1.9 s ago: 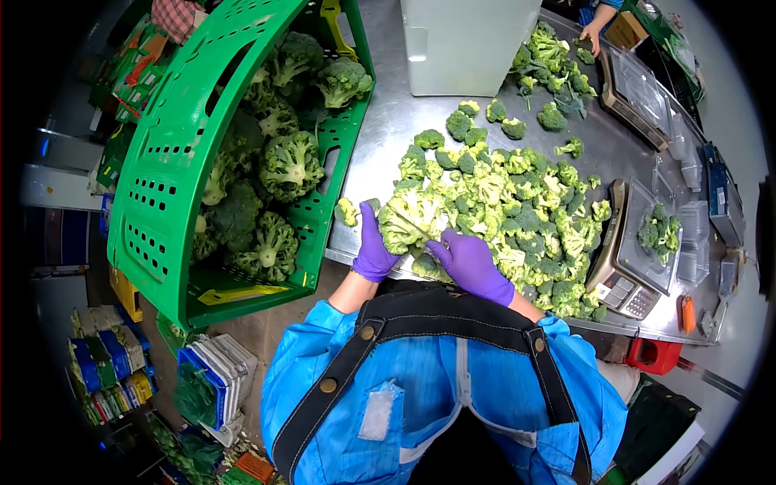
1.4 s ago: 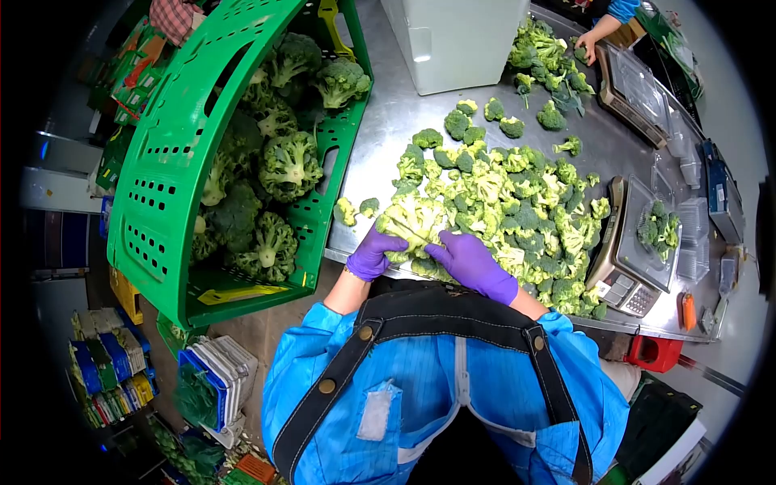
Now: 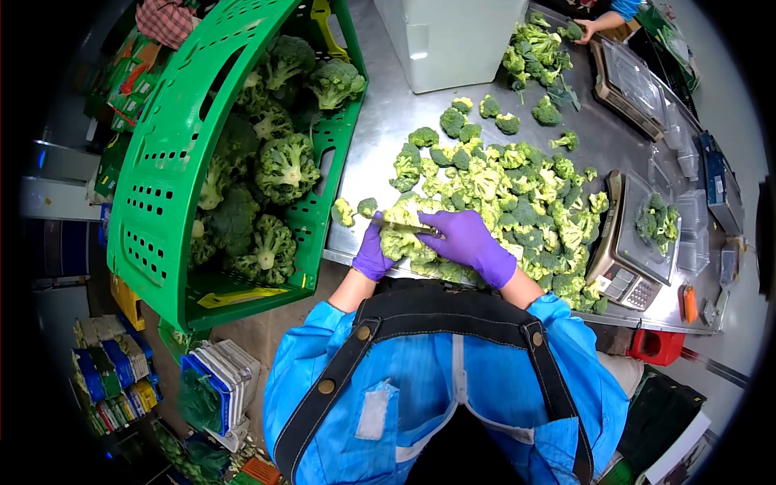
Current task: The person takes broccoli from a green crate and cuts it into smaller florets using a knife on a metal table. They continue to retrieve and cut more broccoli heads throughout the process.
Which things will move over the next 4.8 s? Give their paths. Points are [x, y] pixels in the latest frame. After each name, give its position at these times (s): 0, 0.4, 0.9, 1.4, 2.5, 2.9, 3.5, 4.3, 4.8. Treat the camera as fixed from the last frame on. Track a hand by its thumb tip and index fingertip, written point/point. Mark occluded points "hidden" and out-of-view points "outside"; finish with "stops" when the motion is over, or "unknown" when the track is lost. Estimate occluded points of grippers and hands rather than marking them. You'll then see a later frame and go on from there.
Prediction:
knife with wooden handle: [418, 229] [413, 206] [412, 206] [437, 204] [422, 225] [424, 227] [477, 201] [455, 207] [447, 207]
trimmed broccoli head: [409, 229] [390, 189] [392, 193] [403, 209] [412, 203] [410, 207] [420, 213] hidden hidden
large broccoli head: [287, 167] [287, 167] [287, 167] [287, 167] [287, 167] [287, 167] [287, 167] [293, 163] [369, 209]
left hand: [379, 215]/[403, 206] [369, 195]/[384, 170] [378, 207]/[388, 181] [393, 192]/[415, 176] [404, 209]/[419, 195] [406, 220]/[414, 204] [418, 212]/[424, 193] [296, 172]/[277, 166] [374, 226]/[365, 203]
right hand: [426, 236]/[421, 215] [422, 231]/[417, 249] [419, 227]/[419, 247] [446, 213]/[438, 233] [434, 241]/[445, 240] [432, 241]/[447, 242] [482, 201]/[464, 228] [459, 219]/[443, 237] [454, 217]/[437, 238]

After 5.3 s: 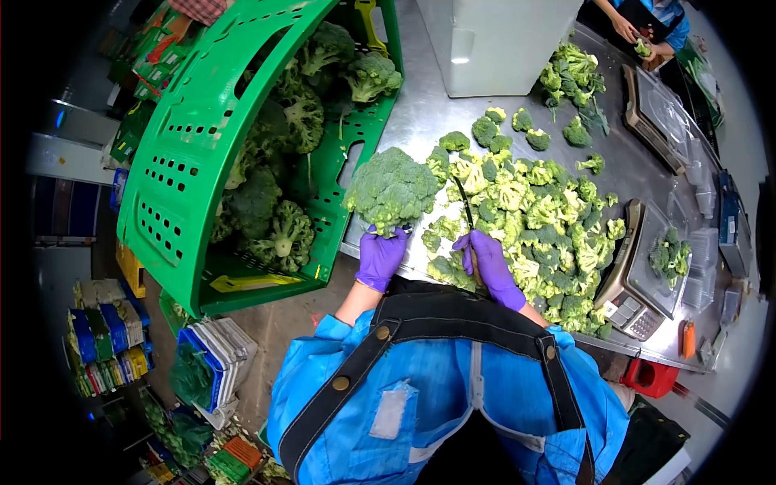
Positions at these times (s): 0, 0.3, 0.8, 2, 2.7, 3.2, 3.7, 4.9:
knife with wooden handle: [469, 221] [457, 228] [452, 242] hidden [447, 240] [474, 265] [464, 254] hidden
large broccoli head: [392, 190] [406, 193] [427, 203] [419, 201] [421, 209] [442, 224] [437, 217] [414, 220]
left hand: [375, 223]/[387, 210] [384, 216]/[394, 207] [418, 227]/[408, 214] [408, 236]/[415, 222] [415, 237]/[404, 227] [431, 258]/[427, 245] [430, 247]/[421, 238] [402, 246]/[389, 235]
right hand: [474, 233]/[458, 249] [465, 238]/[454, 253] [453, 247]/[457, 253] [476, 227]/[475, 242] [452, 251]/[466, 261] [473, 268]/[484, 283] [467, 259]/[476, 270] [473, 235]/[469, 237]

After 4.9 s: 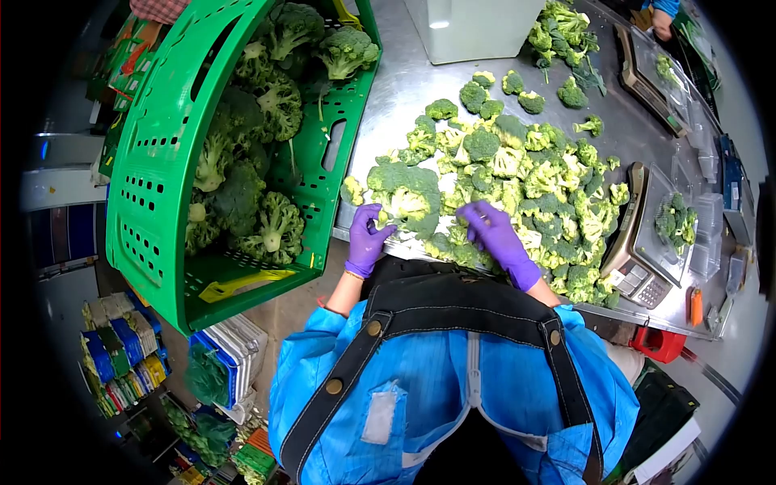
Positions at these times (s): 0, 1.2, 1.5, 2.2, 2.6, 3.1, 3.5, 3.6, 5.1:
knife with wooden handle: hidden hidden [474, 158] [456, 208] [458, 218] [459, 222] [462, 226] [463, 228] [447, 205]
large broccoli head: [404, 199] [428, 197] [408, 198] [412, 186] [415, 187] [423, 191] [423, 194] [420, 194] [411, 183]
left hand: [395, 226]/[380, 216] [404, 228]/[398, 215] [399, 232]/[389, 218] [413, 220]/[397, 211] [417, 222]/[400, 215] [417, 226]/[404, 219] [416, 229]/[402, 221] [416, 228]/[401, 220] [411, 216]/[393, 206]
right hand: [469, 211]/[465, 212] [447, 203]/[450, 185] [458, 185]/[459, 173] [463, 216]/[468, 214] [466, 230]/[475, 236] [465, 227]/[474, 239] [467, 238]/[476, 245] [467, 240]/[476, 245] [455, 221]/[464, 222]

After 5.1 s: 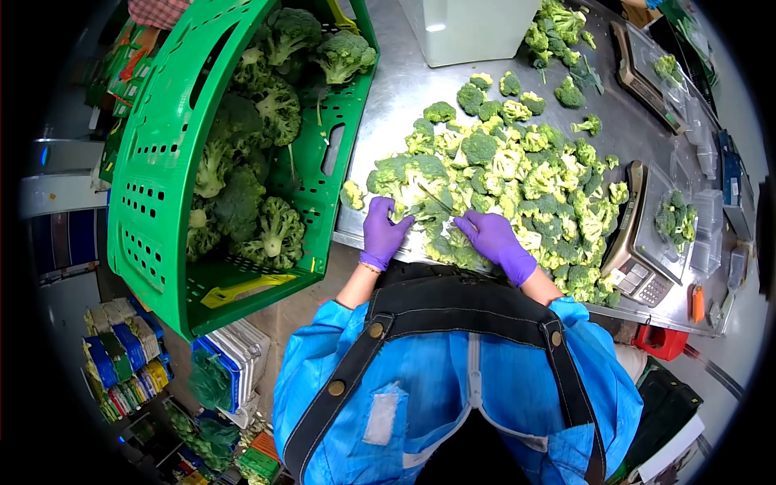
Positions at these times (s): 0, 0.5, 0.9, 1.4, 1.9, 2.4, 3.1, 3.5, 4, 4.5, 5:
knife with wooden handle: [446, 207] [446, 205] [442, 206] [446, 191] [452, 173] [473, 170] [500, 166] [517, 164] [562, 171] [483, 190] [424, 191]
large broccoli head: [410, 187] [410, 188] [408, 192] [407, 192] [421, 196] [408, 192] [432, 202] [410, 193] [393, 206] [417, 210] [422, 216]
broccoli floret: hidden hidden hidden hidden hidden hidden [453, 183] [489, 177] [527, 167] hidden hidden
left hand: [410, 219]/[393, 210] [407, 224]/[391, 211] [403, 226]/[388, 211] [403, 224]/[388, 209] [395, 238]/[396, 225] [389, 234]/[390, 222] [426, 239]/[412, 227] [394, 222]/[384, 206] [361, 210]/[381, 192] [377, 206]/[393, 189] [403, 214]/[393, 205]
right hand: [454, 224]/[464, 224] [455, 214]/[468, 220] [447, 211]/[463, 220] [450, 214]/[462, 221] [438, 213]/[449, 169] [464, 204]/[461, 174] [438, 202]/[449, 176] [497, 169]/[494, 163] [534, 170]/[543, 154] [459, 213]/[460, 185] [425, 211]/[437, 185]

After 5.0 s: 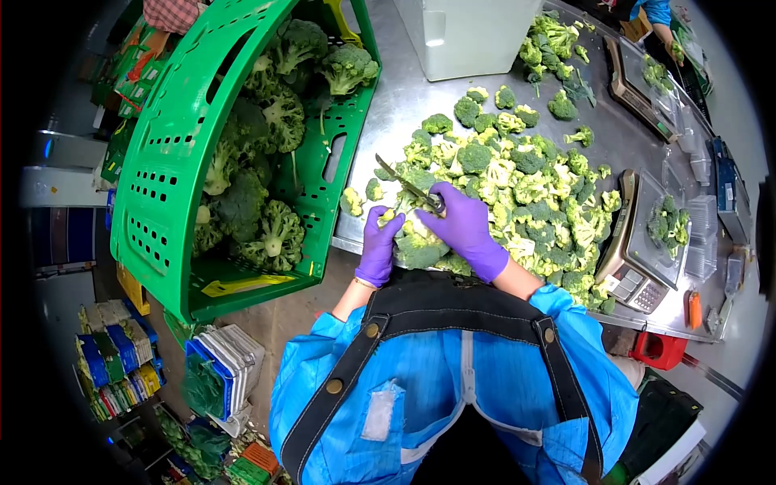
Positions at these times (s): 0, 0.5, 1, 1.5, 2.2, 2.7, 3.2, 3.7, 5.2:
knife with wooden handle: [421, 195] [493, 171] [467, 190] [451, 188] [471, 188] [467, 193] [514, 180] [446, 143] [433, 213]
large broccoli head: [418, 219] [416, 218] [411, 215] [415, 204] [424, 188] [428, 189] [397, 189] [376, 199] [391, 205]
left hand: [400, 217]/[391, 209] [387, 218]/[404, 209] [387, 218]/[384, 212] [405, 229]/[388, 224] [417, 219]/[402, 216] [421, 218]/[407, 214] [398, 217]/[388, 211] [381, 236]/[377, 226] [370, 212]/[357, 207]
right hand: [422, 214]/[433, 189] [472, 171]/[461, 168] [450, 198]/[448, 190] [437, 212]/[436, 209] [438, 204]/[443, 194] [432, 210]/[444, 210] [477, 177]/[482, 176] [416, 171]/[419, 161] [441, 214]/[442, 224]

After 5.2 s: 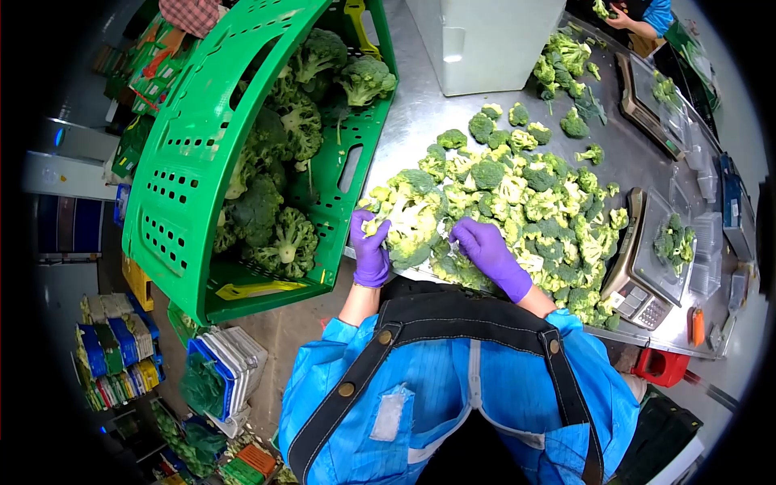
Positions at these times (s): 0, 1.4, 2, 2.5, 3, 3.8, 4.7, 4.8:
knife with wooden handle: [447, 228] [499, 187] [449, 221] [492, 175] [457, 188] [465, 193] [470, 205] [470, 205]
large broccoli head: [406, 218] [421, 223] [422, 214] [392, 218] [409, 201] stops
left hand: [386, 224]/[373, 218] [410, 229]/[396, 229] [420, 240]/[401, 238] [400, 234]/[399, 215] [385, 222]/[400, 204] [395, 227]/[409, 215] [416, 241]/[388, 216] [414, 242]/[386, 217]
right hand: [455, 229]/[455, 238] [477, 194]/[478, 197] [434, 226]/[450, 215] [467, 179]/[471, 157] [434, 215]/[442, 182] [449, 210]/[450, 193] [449, 228]/[451, 209] [448, 229]/[450, 209]

